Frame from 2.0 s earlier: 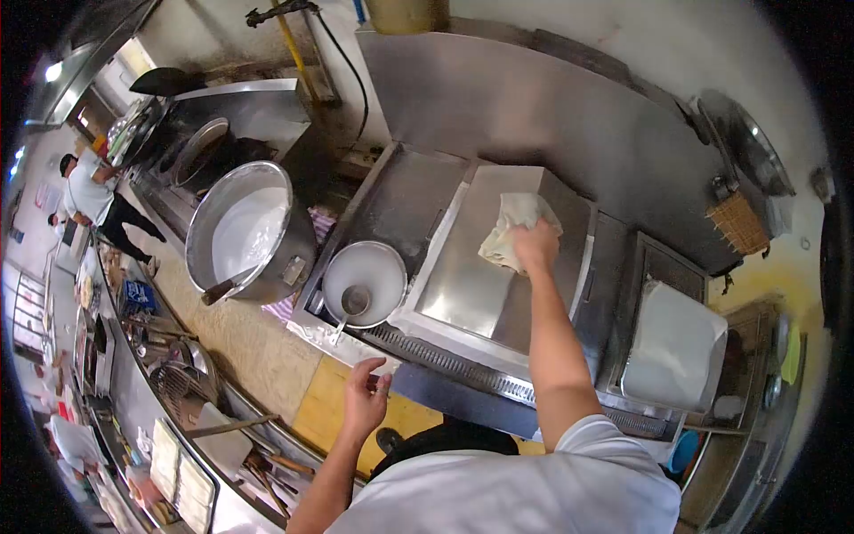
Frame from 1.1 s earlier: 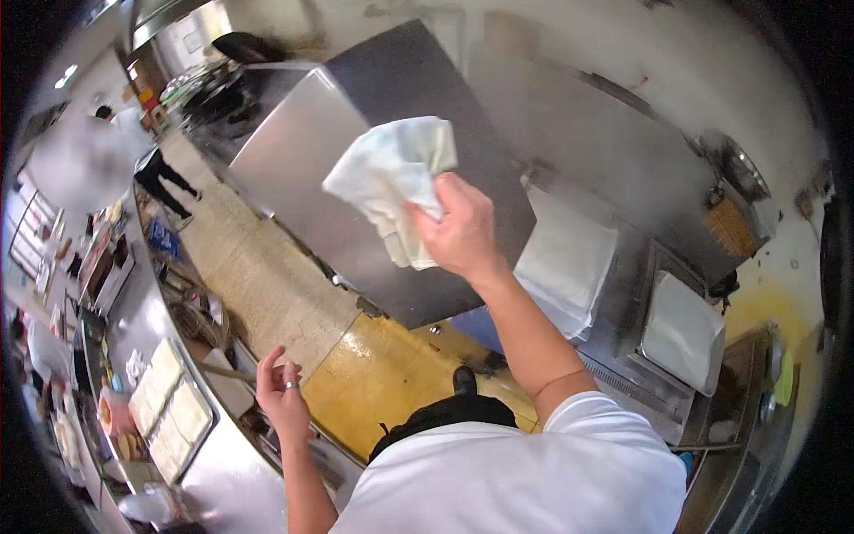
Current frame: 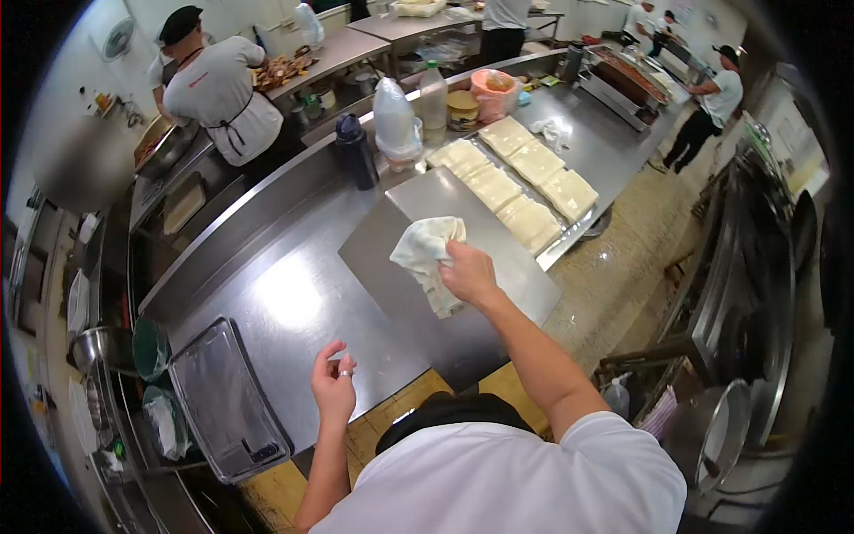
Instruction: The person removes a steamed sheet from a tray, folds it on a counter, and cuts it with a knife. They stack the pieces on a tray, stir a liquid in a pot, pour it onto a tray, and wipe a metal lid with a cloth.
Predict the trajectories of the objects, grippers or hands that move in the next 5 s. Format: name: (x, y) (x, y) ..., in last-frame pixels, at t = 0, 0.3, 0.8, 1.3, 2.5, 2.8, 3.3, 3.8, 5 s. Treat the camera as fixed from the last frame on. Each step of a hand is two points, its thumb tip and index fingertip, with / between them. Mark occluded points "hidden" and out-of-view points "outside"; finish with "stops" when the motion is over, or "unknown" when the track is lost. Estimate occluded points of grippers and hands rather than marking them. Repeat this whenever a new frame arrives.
stainless steel steamer lid: (448, 276) (434, 273) (436, 268) (419, 271) stops
crumpled off-white towel: (430, 259) (411, 252) (415, 245) (423, 245) stops
left hand: (348, 357)/(340, 343) (349, 369)/(339, 356) (366, 355)/(356, 342) (415, 335)/(418, 326) outside outside outside outside outside
right hand: (441, 264)/(451, 257) (424, 249)/(429, 242) (427, 240)/(432, 236) (467, 299)/(475, 287) outside outside outside outside outside

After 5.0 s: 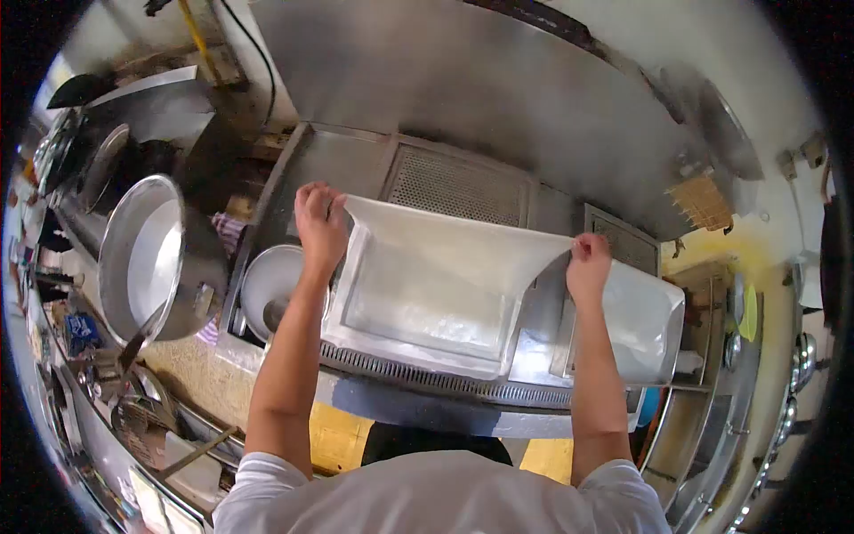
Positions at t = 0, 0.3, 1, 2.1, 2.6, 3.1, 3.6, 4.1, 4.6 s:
white steaming cloth: (434, 280) (449, 363) outside outside outside outside outside outside outside
steamed rice sheet: (434, 283) (451, 372) outside outside outside stops
left hand: (337, 199)/(333, 196) (240, 373)/(237, 376) unknown
right hand: (576, 244)/(578, 241) (628, 335)/(633, 334) unknown

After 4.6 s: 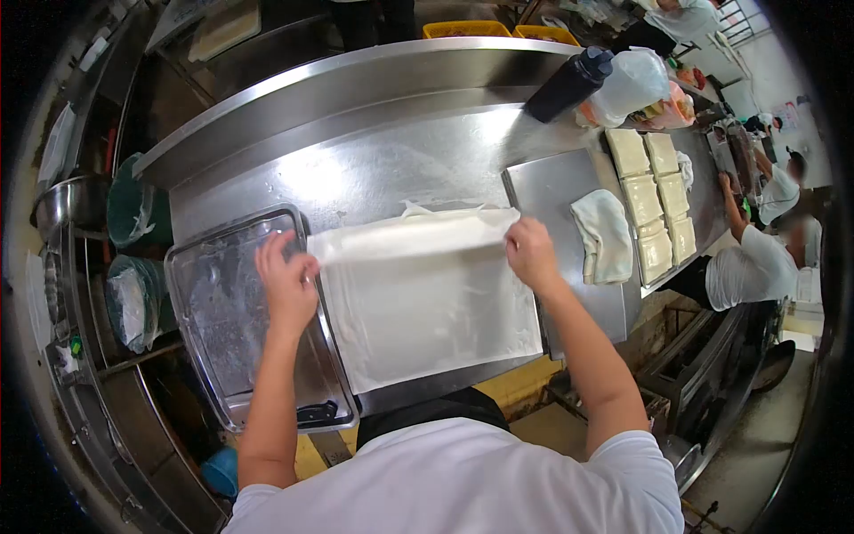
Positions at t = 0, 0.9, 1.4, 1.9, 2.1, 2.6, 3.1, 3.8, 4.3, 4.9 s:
white steaming cloth: (427, 296) (421, 302) (421, 302) (421, 302) (421, 302) (427, 300) (431, 311) (442, 328) stops
left hand: (309, 269)/(309, 261) (342, 294)/(329, 262) (344, 270)/(326, 245) (407, 219)/(376, 174) (399, 177)/(368, 151) (351, 283)/(345, 274) (367, 356)/(363, 349) (513, 446)/(521, 423) (467, 461)/(481, 446) (450, 516)/(466, 510)
right hand: (513, 241)/(511, 236) (390, 217)/(403, 157) (357, 176)/(386, 134) (455, 216)/(483, 187) (445, 248)/(463, 216) (416, 278)/(431, 233) (509, 297)/(507, 290) (529, 436)/(542, 416) (483, 461)/(502, 444) (450, 521)/(468, 513)

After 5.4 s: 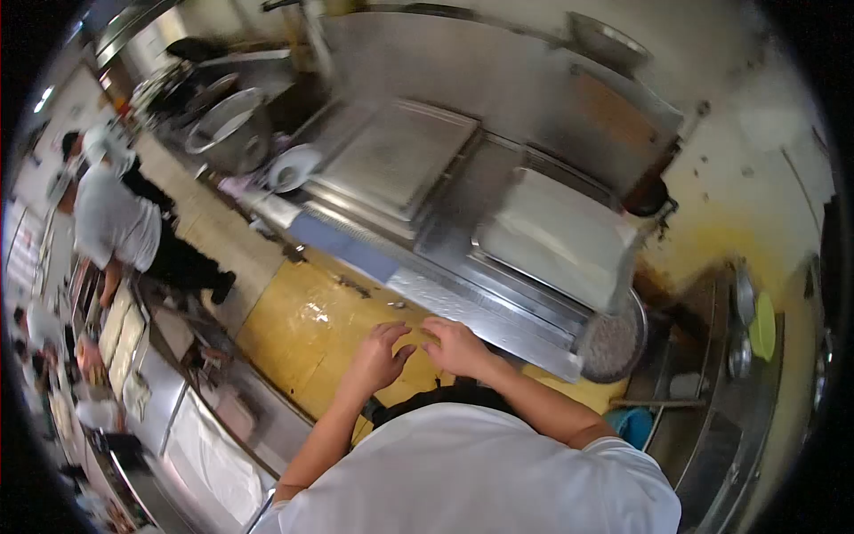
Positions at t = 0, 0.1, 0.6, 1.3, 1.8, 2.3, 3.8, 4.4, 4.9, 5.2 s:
white steaming cloth: (558, 238) (558, 238) (564, 239) (558, 245) (549, 257) (547, 261) (605, 157) (404, 65) (314, 80) (318, 113)
left hand: (412, 348)/(406, 330) (456, 335)/(454, 318) (527, 241)/(532, 229) (507, 244)/(506, 246) (544, 201)/(542, 197) (526, 205)/(521, 204) (519, 20)/(519, 28) outside (234, 30)/(240, 31) (250, 59)/(252, 61)
right hand: (425, 345)/(425, 326) (471, 332)/(471, 317) (607, 280)/(614, 268) (602, 298)/(601, 301) (599, 221)/(598, 214) (601, 244)/(603, 244) (744, 161)/(740, 148) (547, 4)/(553, 11) (377, 14)/(386, 19) (375, 69)/(381, 75)

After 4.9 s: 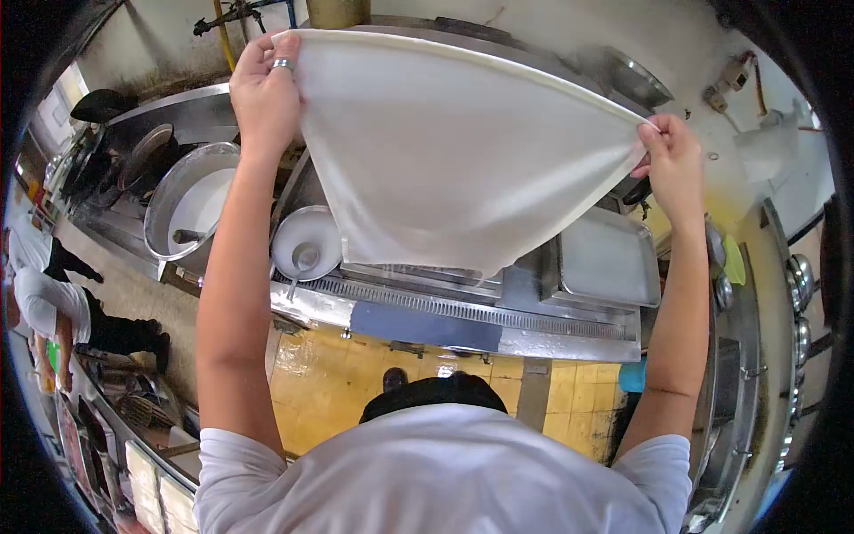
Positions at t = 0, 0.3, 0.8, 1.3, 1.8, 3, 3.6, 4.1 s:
white steaming cloth: (447, 150) (436, 195) (422, 269) (432, 237) (435, 227) (427, 208) (433, 213) (434, 216)
left hand: (293, 34)/(294, 39) (299, 99)/(296, 103) (355, 215)/(352, 217) (378, 157)/(374, 159) (386, 144)/(380, 142) (379, 154)/(386, 143) (366, 246)/(371, 237) (429, 225)/(430, 218)
right hand: (644, 124)/(640, 128) (595, 172)/(593, 176) (496, 243)/(499, 244) (505, 194)/(507, 195) (506, 174)/(508, 177) (358, 244)/(358, 246) (455, 263)/(457, 265) (500, 189)/(507, 183)

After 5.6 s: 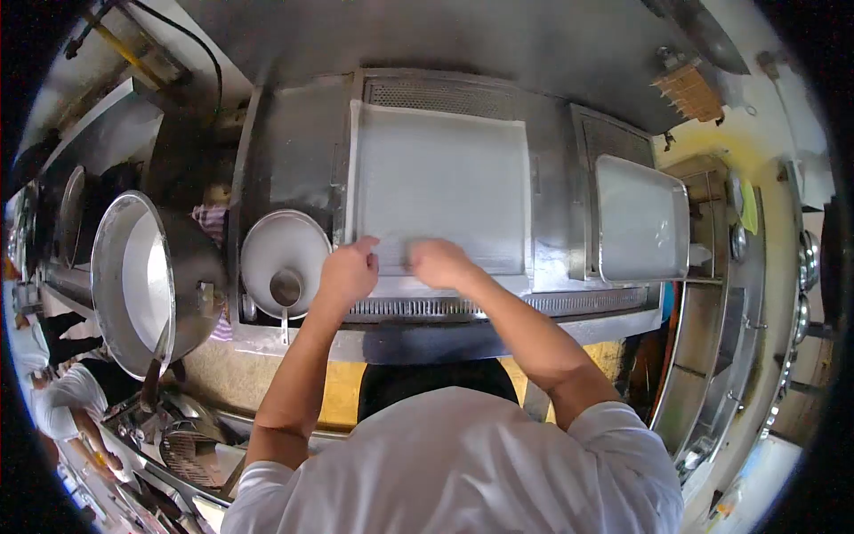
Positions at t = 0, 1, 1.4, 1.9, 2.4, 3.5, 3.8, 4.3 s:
white steaming cloth: (440, 198) (430, 221) stops
long metal ladle with wooden handle: (157, 360) (157, 360) (157, 360) (157, 360) (130, 308) (159, 302) (153, 308) (162, 321)
left hand: (370, 257)/(371, 242) (483, 325)/(479, 308) (343, 392)/(333, 376) (209, 448)/(202, 436) (193, 438)/(188, 427) (153, 394)/(148, 383) (155, 385)/(151, 377) (154, 385)/(151, 378)
right hand: (421, 268)/(420, 266) (509, 328)/(500, 315) (370, 385)/(355, 371) (151, 427)/(113, 426) (115, 352)/(113, 335) (166, 352)/(169, 343) (151, 370)/(155, 360) (163, 371)/(161, 357)

